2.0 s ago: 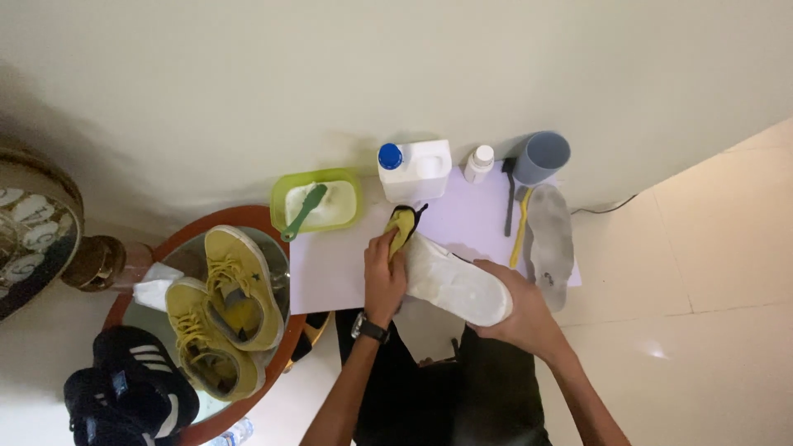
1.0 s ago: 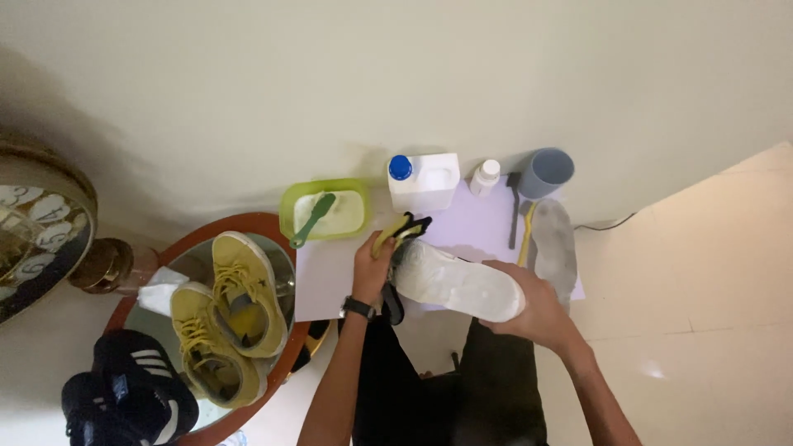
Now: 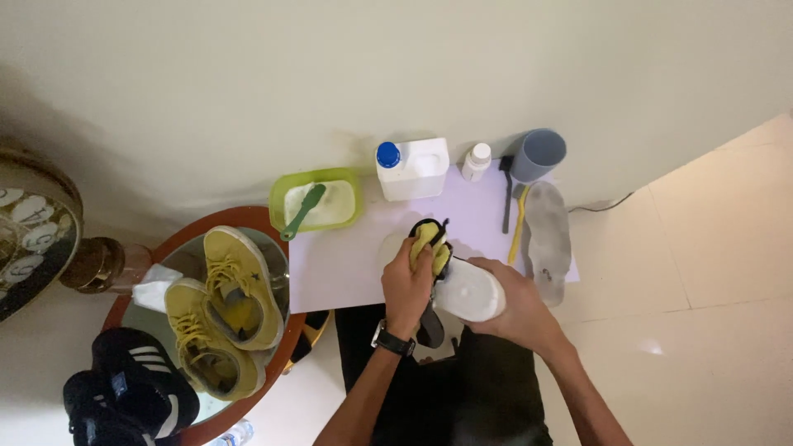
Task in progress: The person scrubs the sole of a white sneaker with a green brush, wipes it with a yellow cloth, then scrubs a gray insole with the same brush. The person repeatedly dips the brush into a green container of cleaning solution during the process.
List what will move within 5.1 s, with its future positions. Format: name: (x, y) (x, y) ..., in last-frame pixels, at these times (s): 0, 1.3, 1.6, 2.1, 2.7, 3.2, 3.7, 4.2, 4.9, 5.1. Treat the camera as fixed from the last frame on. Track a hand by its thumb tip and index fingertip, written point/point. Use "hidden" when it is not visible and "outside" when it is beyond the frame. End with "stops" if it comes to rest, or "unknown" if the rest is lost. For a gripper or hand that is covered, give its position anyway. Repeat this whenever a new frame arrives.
white sneaker with black swoosh: (456, 285) (416, 286) (418, 275) (397, 279) (403, 281) (422, 312) (424, 314) (433, 311) (429, 309) (429, 303)
yellow and black cloth: (429, 245) (354, 263) (353, 271) (309, 276) (357, 220) (381, 223) (363, 204) (360, 296) (394, 282) (395, 298)
left hand: (426, 245)/(422, 236) (322, 276)/(347, 236) (312, 285)/(328, 243) (320, 289)/(276, 286) (386, 233)/(354, 212) (405, 234)/(385, 217) (383, 220)/(363, 202) (351, 283)/(366, 263) (395, 285)/(410, 265) (404, 294)/(415, 271)
right hand: (462, 324)/(472, 258) (410, 335)/(426, 269) (419, 307)/(431, 260) (396, 318)/(410, 263) (394, 315)/(395, 284) (431, 349)/(424, 303) (453, 343)/(440, 310) (457, 338)/(448, 304) (442, 346)/(442, 302) (446, 331)/(433, 297)

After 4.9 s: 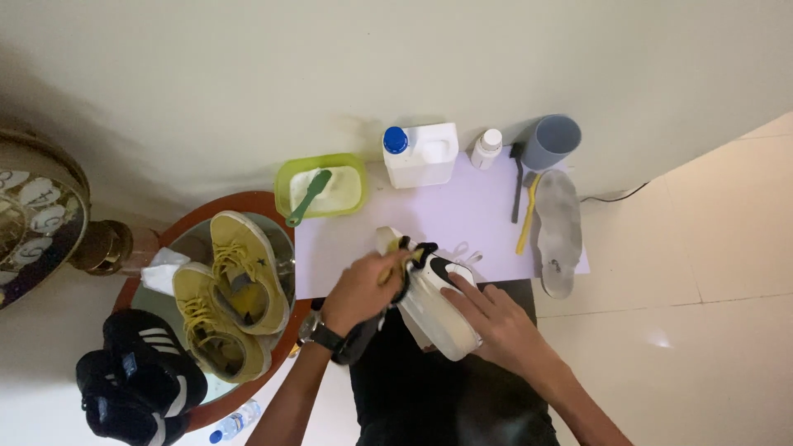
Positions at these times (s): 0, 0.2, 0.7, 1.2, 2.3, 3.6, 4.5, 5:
white sneaker with black swoosh: (434, 297) (434, 291) (429, 278) (461, 263) (453, 268) (442, 275) stops
yellow and black cloth: (399, 270) (400, 286) (403, 321) (416, 258) (367, 227) (430, 256) (386, 241) (378, 237)
left hand: (399, 273)/(415, 252) (408, 282)/(420, 259) (411, 296)/(436, 286) (407, 249)/(402, 223) (364, 227)/(337, 219) (437, 273)/(432, 243) (388, 244)/(394, 231) (379, 240)/(380, 233)
right hand: (447, 334)/(447, 291) (451, 319)/(439, 285) (451, 321)/(449, 284) (472, 306)/(490, 270) (459, 316)/(482, 282) (457, 327)/(472, 262) (459, 329)/(467, 261) (455, 324)/(473, 261)

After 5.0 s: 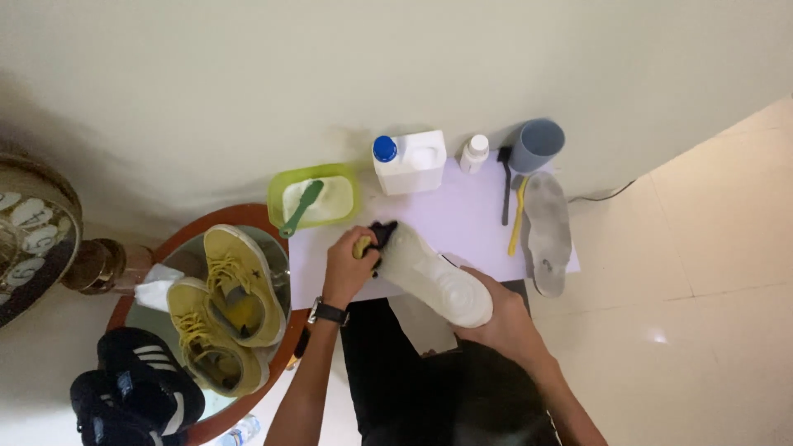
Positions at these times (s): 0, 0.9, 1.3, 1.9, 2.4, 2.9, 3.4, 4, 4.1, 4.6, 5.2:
white sneaker with black swoosh: (435, 276) (434, 278) (425, 271) (440, 268) (444, 266) (438, 258) (435, 257) (444, 260) (445, 259) (437, 262) (332, 266)
yellow and black cloth: (373, 244) (366, 238) (490, 297) (350, 244) (347, 257) (347, 257) (347, 257) (347, 257) (347, 257) (347, 257) (378, 246)
left hand: (374, 247)/(375, 240) (369, 242)/(370, 232) (495, 307)/(492, 306) (359, 248)/(355, 230) (467, 312)/(441, 258) (325, 240)/(318, 226) (345, 255)/(336, 234) (408, 268)/(379, 242) (424, 271)/(395, 241) (449, 303)/(406, 240) (328, 314)/(300, 247)
right hand: (452, 327)/(467, 265) (456, 329)/(469, 266) (451, 332)/(466, 275) (464, 327)/(481, 264) (467, 320)/(481, 255) (474, 300)/(482, 245) (469, 303)/(493, 235) (498, 259)/(487, 267) (498, 269)/(471, 277) (459, 320)/(439, 297) (380, 285)/(372, 259)

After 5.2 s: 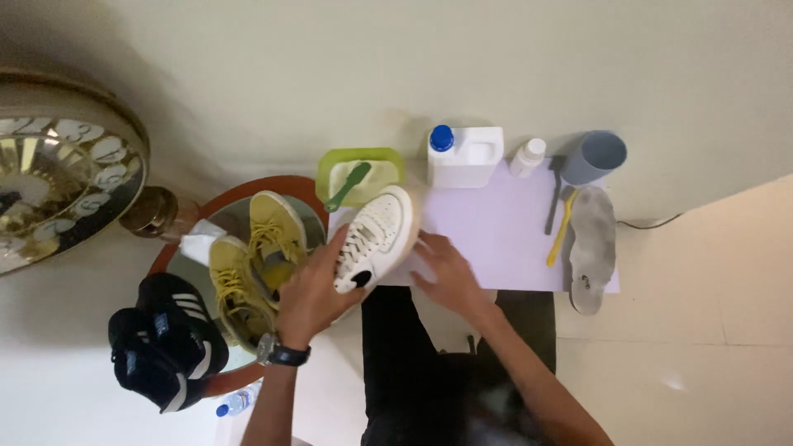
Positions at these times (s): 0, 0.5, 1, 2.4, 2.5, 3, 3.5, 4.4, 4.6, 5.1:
yellow and black cloth: (416, 234) (436, 231) (436, 203) (436, 194) stops
green brush: (348, 186) (348, 186) (348, 186) (324, 191) (325, 193) (319, 192) (320, 198) (477, 249) (475, 244) (477, 258)
gray insole: (592, 248) (592, 248) (592, 248) (592, 248) (588, 244) (585, 230) (602, 228) (502, 252) stops
left hand: (364, 290)/(346, 222) (354, 281)/(347, 218) (359, 262)/(375, 208) (308, 188)/(312, 187) (300, 197)/(314, 185) (298, 213)/(307, 197) (295, 213)/(301, 203) (476, 252)/(472, 261) (472, 243)/(471, 257) (469, 260)/(464, 275)
right hand: (413, 273)/(408, 246) (430, 246)/(445, 226) (437, 222)/(451, 191) (590, 252)/(613, 230) (596, 262)/(618, 241) (556, 261)/(620, 237) (577, 264)/(635, 235) (494, 276)/(499, 259) stops

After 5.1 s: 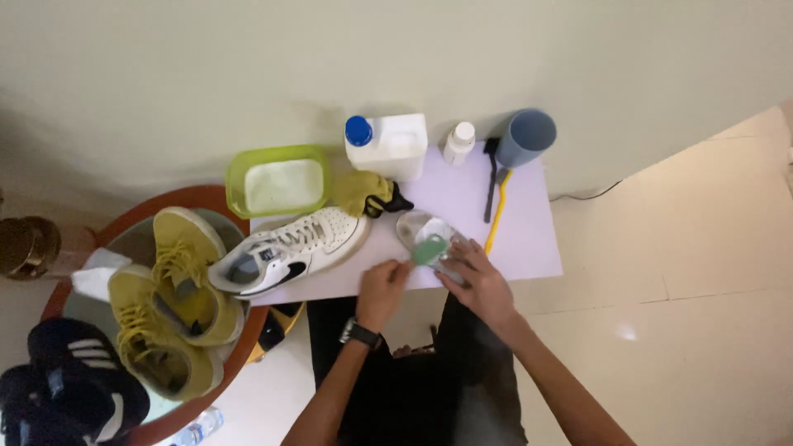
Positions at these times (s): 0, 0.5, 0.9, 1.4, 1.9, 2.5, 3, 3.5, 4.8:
green brush: (418, 259) (434, 253) (409, 250) (433, 254) (426, 238) (428, 245) (389, 242) (401, 247) (407, 251)
gray insole: (440, 247) (442, 248) (439, 247) (439, 245) (439, 246) (439, 247) (449, 253) (438, 265) (436, 265)
left hand: (409, 263)/(406, 279) (431, 259)/(425, 277) (404, 255)/(397, 270) (433, 260)/(429, 273) (423, 242)/(419, 260) (426, 249)/(427, 261) (380, 245)/(380, 268) (401, 270)/(396, 281) (400, 275)/(402, 249)
right hand: (437, 274)/(441, 262) (438, 275)/(442, 264) (436, 274)/(443, 266) (435, 271)/(441, 264) (434, 271)/(439, 264) (431, 271)/(439, 265) (427, 265)/(435, 248) (418, 272)/(431, 250) (412, 267)/(429, 248)

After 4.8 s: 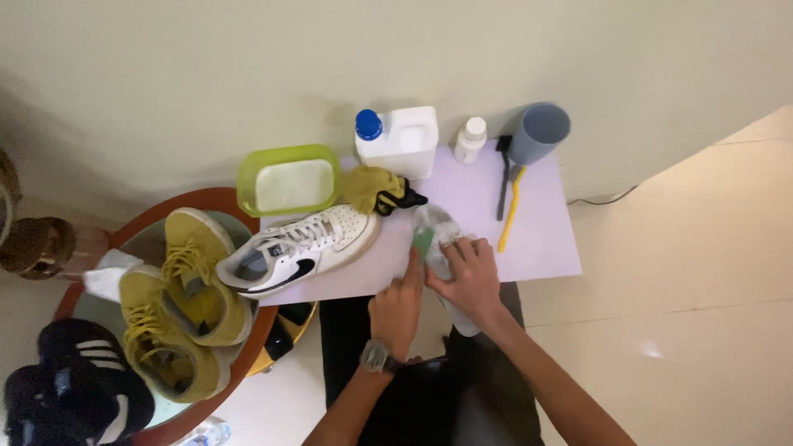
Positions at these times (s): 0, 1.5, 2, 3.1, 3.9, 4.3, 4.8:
green brush: (419, 251) (432, 247) (443, 264) (439, 225) (416, 248) (412, 250) (402, 270)
gray insole: (449, 266) (450, 265) (460, 273) (463, 271) (460, 273) (462, 268) (489, 259)
left hand: (411, 277)/(413, 249) (437, 275)/(428, 243) (446, 295)/(436, 260) (450, 247)/(447, 217) (411, 261)/(399, 236) (404, 263)/(417, 269) (388, 278)/(399, 282)
right hand: (423, 268)/(442, 249) (450, 256)/(450, 251) (454, 262)/(455, 251) (456, 259)/(458, 256) (451, 281)/(455, 255) (452, 303)/(459, 261) (493, 278)/(471, 277)

